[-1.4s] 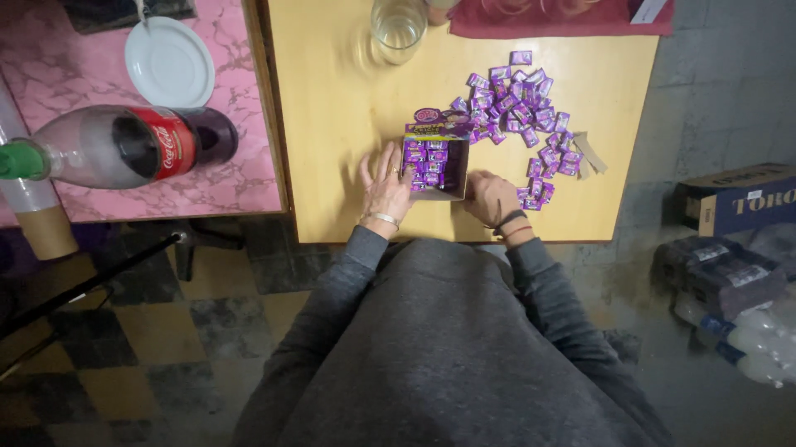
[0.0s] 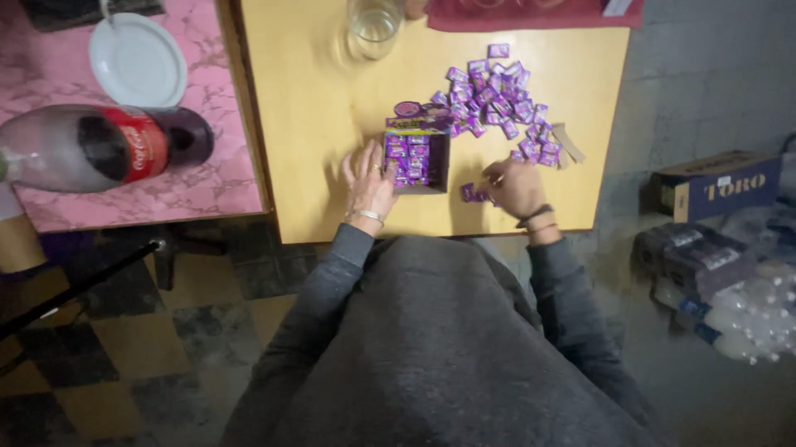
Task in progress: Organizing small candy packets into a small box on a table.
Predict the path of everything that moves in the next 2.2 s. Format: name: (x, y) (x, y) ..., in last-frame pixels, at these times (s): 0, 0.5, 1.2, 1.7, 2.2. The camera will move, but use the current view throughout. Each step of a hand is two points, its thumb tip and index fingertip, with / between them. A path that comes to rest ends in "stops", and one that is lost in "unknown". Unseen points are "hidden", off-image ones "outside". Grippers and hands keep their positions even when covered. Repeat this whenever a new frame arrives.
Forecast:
purple candy packet: (494, 179) (472, 166) hidden hidden hidden
left hand: (394, 194)/(391, 162) (393, 194)/(390, 163) (391, 192)/(386, 160) (394, 191)/(393, 160) (495, 204)/(499, 193)
right hand: (480, 175)/(483, 170) (471, 168)/(481, 165) (414, 178)/(416, 178) (513, 202)/(518, 194) (520, 215)/(530, 211)

